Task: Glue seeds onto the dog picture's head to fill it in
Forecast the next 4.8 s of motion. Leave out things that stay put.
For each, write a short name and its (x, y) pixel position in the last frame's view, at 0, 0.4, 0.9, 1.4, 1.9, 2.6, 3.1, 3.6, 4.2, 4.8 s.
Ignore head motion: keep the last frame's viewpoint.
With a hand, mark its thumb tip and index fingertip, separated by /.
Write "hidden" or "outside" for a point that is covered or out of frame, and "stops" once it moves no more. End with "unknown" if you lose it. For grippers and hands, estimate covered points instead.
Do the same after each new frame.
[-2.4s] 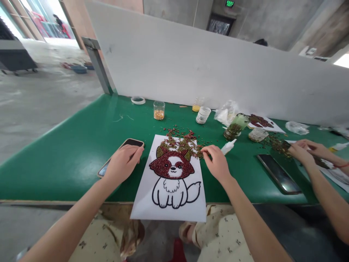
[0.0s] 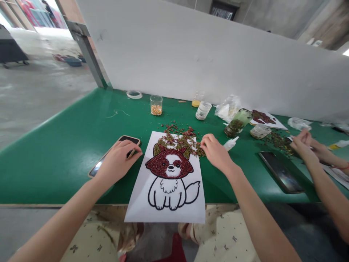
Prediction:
small red seed: (201, 146) (172, 155) (175, 156) (174, 158) (174, 159) hidden hidden hidden hidden hidden
right hand: (201, 146)/(200, 147) (178, 164)/(176, 166) (183, 164)/(178, 167) (183, 165)/(180, 170) (182, 165)/(180, 170) (182, 166)/(183, 168) (180, 168)/(181, 170) (180, 168)/(180, 171) (189, 159)/(184, 161) (180, 167)/(179, 169)

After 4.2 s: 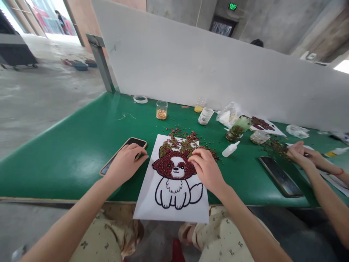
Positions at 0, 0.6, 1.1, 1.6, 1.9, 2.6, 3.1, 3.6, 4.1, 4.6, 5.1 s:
right hand: (194, 161)/(189, 162) (185, 168)/(184, 170) (184, 168)/(183, 171) (184, 169)/(184, 171) (184, 169)/(184, 171) (184, 169)/(184, 171) (184, 169)/(184, 171) (207, 153)/(200, 154) (218, 156)/(209, 148) (218, 159)/(208, 154) (214, 159)/(211, 158)

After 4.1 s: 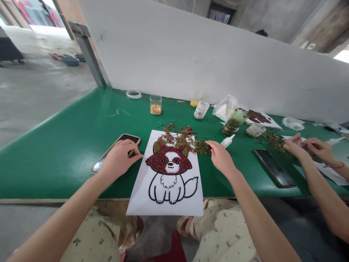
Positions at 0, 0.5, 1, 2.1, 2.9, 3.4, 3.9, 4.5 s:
small red seed: hidden hidden hidden hidden (208, 149) (205, 154) (189, 157) (175, 161)
left hand: (144, 153)/(137, 156) (142, 149)/(139, 152) (145, 151)/(144, 153) (148, 153)/(146, 156) (144, 151)/(143, 155) (145, 151)/(144, 154) (143, 152)/(142, 155) (136, 152)/(135, 155)
right hand: (213, 150)/(204, 142) (213, 153)/(204, 148) (209, 154)/(207, 152) (203, 148)/(200, 147) (211, 150)/(208, 151) (206, 154)/(207, 157) (190, 157)/(189, 159) (178, 164)/(179, 166)

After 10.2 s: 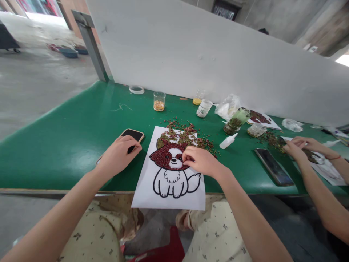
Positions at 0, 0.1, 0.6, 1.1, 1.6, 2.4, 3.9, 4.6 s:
small red seed: hidden hidden hidden hidden hidden (194, 136) (181, 150) (181, 147)
left hand: (142, 147)/(141, 150) (142, 147)/(141, 150) (144, 147)/(146, 137) (147, 142)/(145, 146) (152, 132)/(152, 131) (119, 117)/(123, 115) (147, 132)/(150, 131) (177, 150)/(178, 156)
right hand: (186, 163)/(186, 163) (185, 163)/(185, 163) (213, 138)/(206, 137) (207, 138)/(201, 133) (200, 141)/(190, 136) (196, 136)/(195, 138) (184, 151)/(181, 153) (186, 146)/(183, 148)

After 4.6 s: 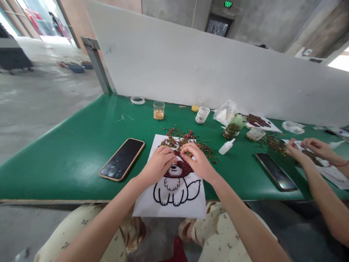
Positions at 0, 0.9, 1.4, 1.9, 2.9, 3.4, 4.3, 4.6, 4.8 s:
small red seed: (180, 154) (179, 164) (179, 164) (178, 165) (176, 163) stops
left hand: (176, 158)/(177, 163) (155, 143)/(154, 146) (154, 143)/(152, 146) (154, 143)/(152, 146) (151, 142)/(151, 145) stops
right hand: (184, 153)/(182, 156) (181, 165)/(180, 168) (182, 165)/(181, 169) (181, 167)/(180, 170) (181, 164)/(178, 167) stops

